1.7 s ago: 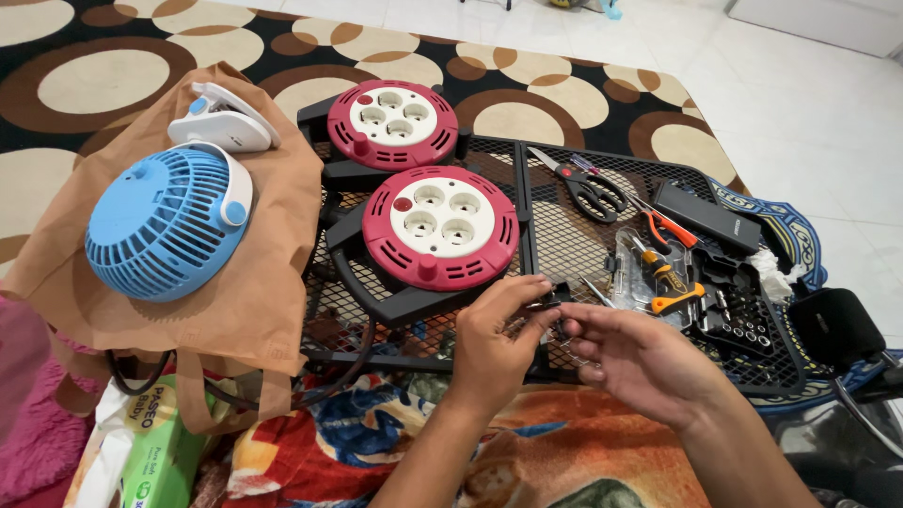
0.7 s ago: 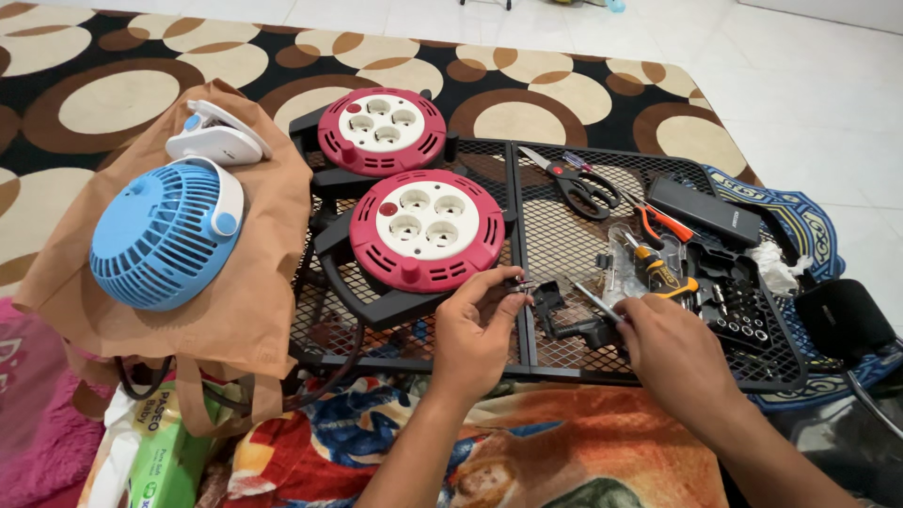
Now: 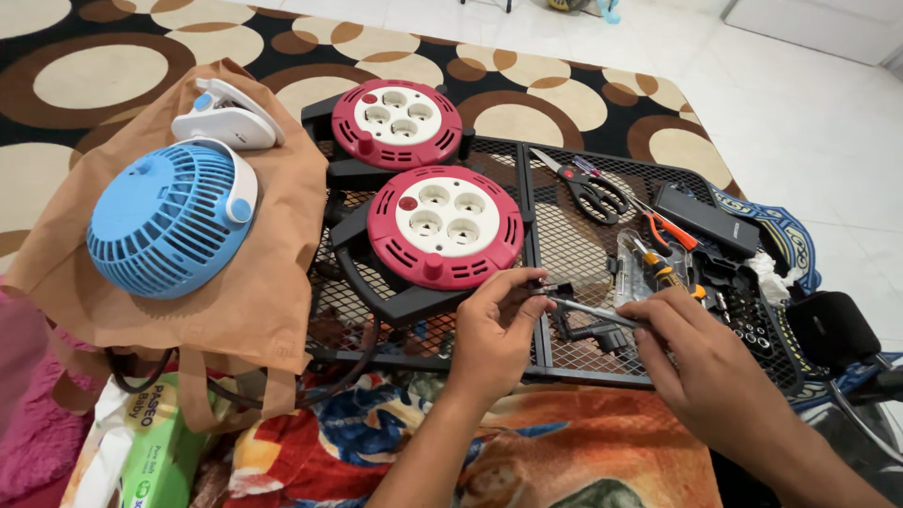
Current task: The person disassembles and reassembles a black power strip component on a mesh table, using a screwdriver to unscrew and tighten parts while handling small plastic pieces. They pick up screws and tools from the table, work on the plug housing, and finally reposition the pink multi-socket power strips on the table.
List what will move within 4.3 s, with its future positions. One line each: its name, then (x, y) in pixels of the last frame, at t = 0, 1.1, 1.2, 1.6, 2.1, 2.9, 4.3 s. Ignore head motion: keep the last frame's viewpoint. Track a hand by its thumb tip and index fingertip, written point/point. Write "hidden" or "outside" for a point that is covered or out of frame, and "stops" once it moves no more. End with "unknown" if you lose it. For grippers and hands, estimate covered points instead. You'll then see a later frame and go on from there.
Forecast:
silver screwdriver: (598, 313) (590, 326) (591, 326) (591, 332) (592, 326) (629, 306) (668, 299)
black power cord with metal plug pins: (539, 289) (545, 311) (546, 313) (551, 321) (548, 320) (547, 319) (530, 296)
left hand: (543, 298)/(546, 276) (534, 319)/(551, 289) (533, 320)/(553, 292) (539, 326)/(558, 300) (538, 326)/(554, 298) (539, 324)/(552, 297) (540, 311)/(523, 272)
right hand: (639, 340)/(626, 316) (617, 351)/(608, 321) (607, 344)/(605, 321) (608, 342)/(604, 373) (608, 345)/(601, 318) (639, 325)/(636, 327) (560, 346)/(581, 300)

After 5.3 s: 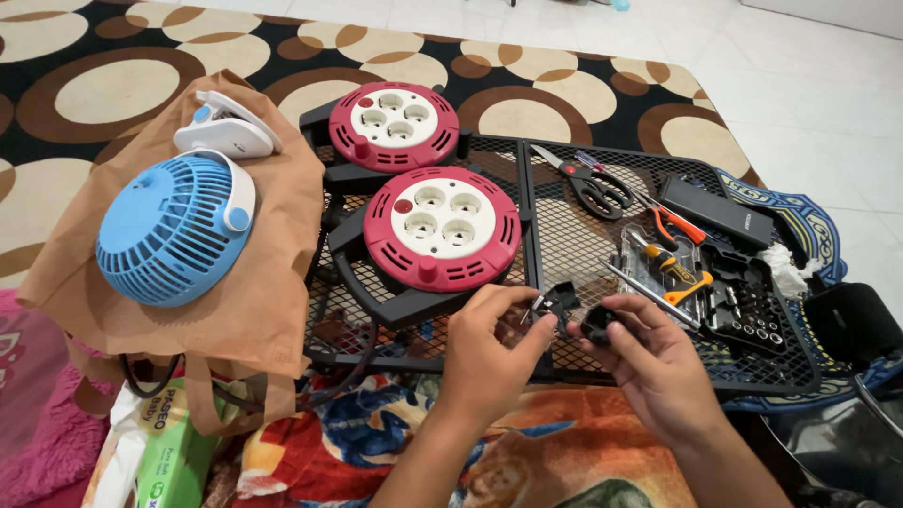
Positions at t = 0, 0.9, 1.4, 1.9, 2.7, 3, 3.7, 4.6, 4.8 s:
black plug housing with round face: (598, 325) (584, 309) (549, 268) (561, 271) (560, 275) (563, 280) (566, 280) stops
black power cord with metal plug pins: (538, 309) (535, 295) (511, 299) (536, 295) (544, 288) (545, 286) (542, 276) (552, 287) (552, 290)
left hand: (552, 322)/(537, 299) (548, 313)/(536, 278) (509, 318)/(510, 290) (534, 312)/(539, 277) (540, 295)/(543, 276) (538, 287)/(540, 271) (539, 290)/(538, 262) (540, 285)/(545, 274) (543, 286)/(547, 275)
right hand: (614, 328)/(605, 305) (583, 313)/(586, 296) (538, 281)/(536, 251) (557, 267)/(539, 254) (573, 283)/(542, 258) (565, 299)/(549, 261) (560, 306)/(555, 263) (565, 310)/(564, 265) (565, 311)/(563, 265)

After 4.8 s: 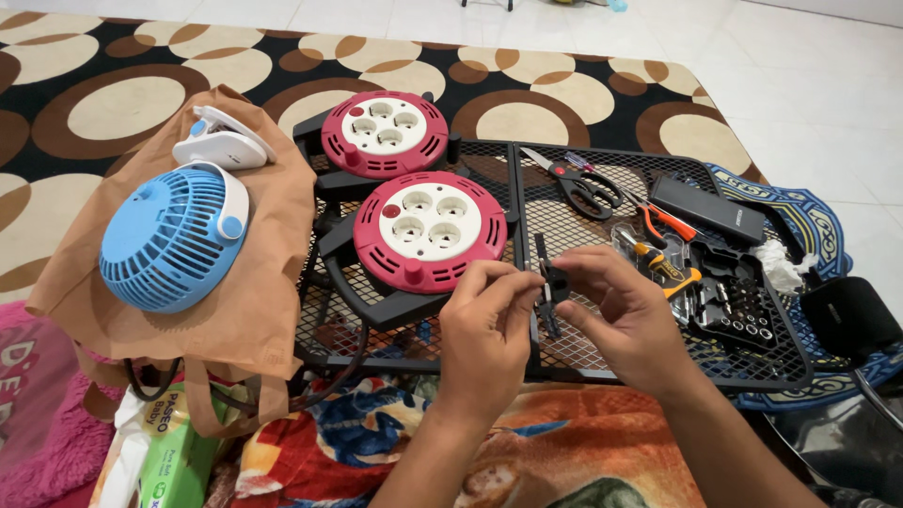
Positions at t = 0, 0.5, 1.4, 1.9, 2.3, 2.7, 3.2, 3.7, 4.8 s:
black plug housing with round face: (556, 284) (556, 286) (591, 281) (604, 298) (597, 295) (577, 289) (558, 286) (556, 277) (563, 282)
left hand: (534, 287)/(539, 276) (533, 290)/(540, 281) (526, 296)/(538, 286) (520, 301)/(532, 291) (519, 296)/(528, 287) (524, 289)/(524, 280) (535, 290)/(532, 280) (536, 286)/(534, 276) (536, 280)/(540, 273)
right hand: (559, 311)/(556, 265) (560, 316)/(557, 272) (599, 267)/(594, 265) (554, 314)/(553, 286) (556, 314)/(549, 268) (590, 275)/(566, 246) (576, 273)/(557, 261) (562, 280)/(562, 261) (570, 303)/(558, 261)

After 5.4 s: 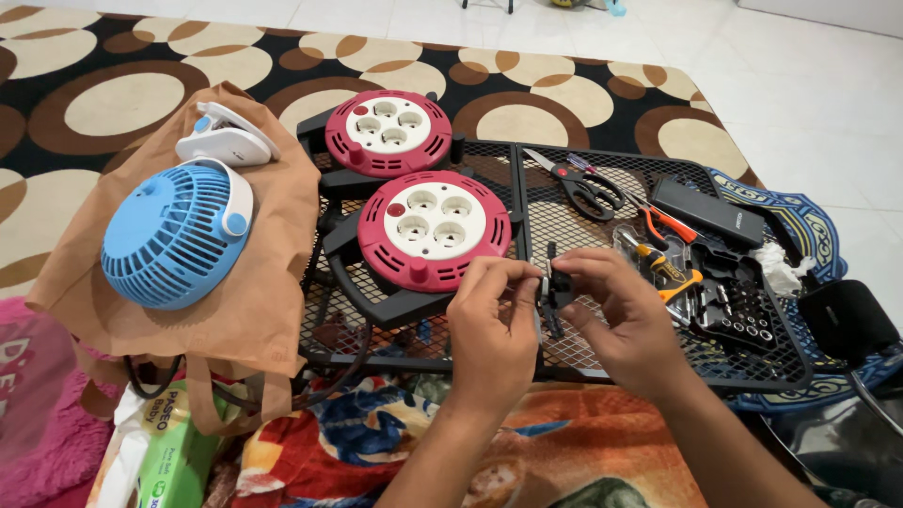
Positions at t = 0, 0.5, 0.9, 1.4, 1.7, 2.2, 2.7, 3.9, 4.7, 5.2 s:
left hand: (533, 274)/(535, 272) (537, 276)/(540, 270) (536, 282)/(541, 275) (540, 279)/(543, 276) (535, 277)/(537, 275) (534, 283)/(536, 277) (537, 297)/(544, 286) (530, 302)/(537, 295) (536, 315)/(545, 303) (535, 313)/(543, 302)
right hand: (562, 311)/(558, 268) (562, 310)/(556, 272) (560, 313)/(561, 262) (569, 310)/(563, 258) (561, 324)/(566, 273) (562, 315)/(568, 269) (567, 309)/(561, 277) (557, 325)/(551, 293) (562, 333)/(553, 298) (570, 312)/(549, 288)

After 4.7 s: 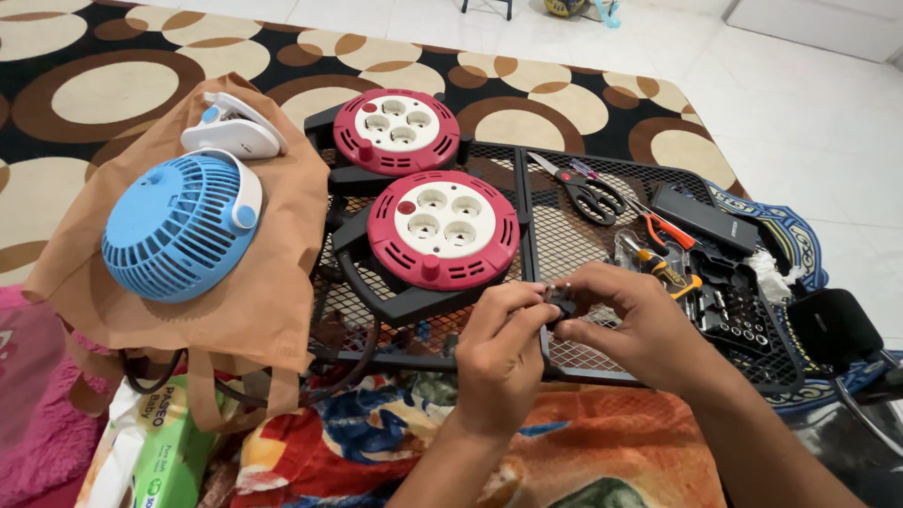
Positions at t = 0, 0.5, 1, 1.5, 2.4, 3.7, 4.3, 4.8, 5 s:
black plug housing with round face: (560, 302) (560, 300) (570, 285) (569, 275) (552, 250) (570, 246) stops
black power cord with metal plug pins: (545, 295) (543, 294) (544, 302) (539, 292) (531, 272) (531, 266) (532, 275) (539, 283) (537, 284)
left hand: (538, 317)/(548, 305) (537, 314)/(547, 304) (555, 308)/(556, 277) (565, 301)/(564, 253) (556, 275)/(544, 234) (562, 253)/(566, 200) (570, 262)/(572, 212) (574, 264)/(577, 215) (568, 258)/(570, 214)
right hand: (561, 336)/(553, 300) (570, 315)/(549, 290) (572, 307)/(561, 265) (579, 285)/(588, 267) (573, 248)/(561, 248) (598, 248)/(591, 244) stops

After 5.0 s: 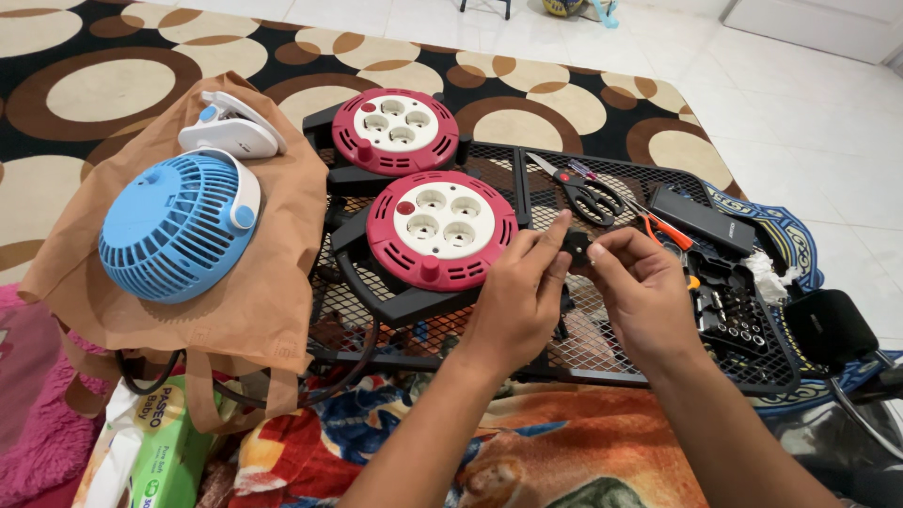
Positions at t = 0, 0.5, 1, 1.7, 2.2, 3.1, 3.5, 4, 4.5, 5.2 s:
black plug housing with round face: (576, 247) (574, 249) (568, 257) (548, 270) (556, 268) (578, 269) (580, 269) (588, 268) stops
black plug cover half: (566, 306) (566, 306) (566, 306) (566, 306) (576, 300) (592, 290) (586, 278) (576, 274) (561, 273) (565, 274)
black power cord with metal plug pins: (536, 284) (533, 286) (539, 290) (528, 300) (537, 302) (552, 307) (555, 307) (556, 306) (554, 307) (563, 310)
left hand: (567, 259)/(569, 214) (567, 258)/(572, 213) (568, 278)/(565, 222) (555, 281)/(544, 239) (567, 284)/(553, 241) (587, 291)/(571, 236) (589, 292)/(576, 236) (582, 287)/(577, 233) (577, 286)/(579, 241) (591, 303)/(575, 236)
right hand: (598, 250)/(596, 247) (598, 256)/(596, 254) (590, 258)/(588, 257) (573, 264)/(561, 270) (574, 326)/(575, 286) (619, 270)/(606, 261) (607, 292)/(602, 261) (609, 292)/(600, 254) (612, 289)/(613, 264) (612, 286)/(617, 267)

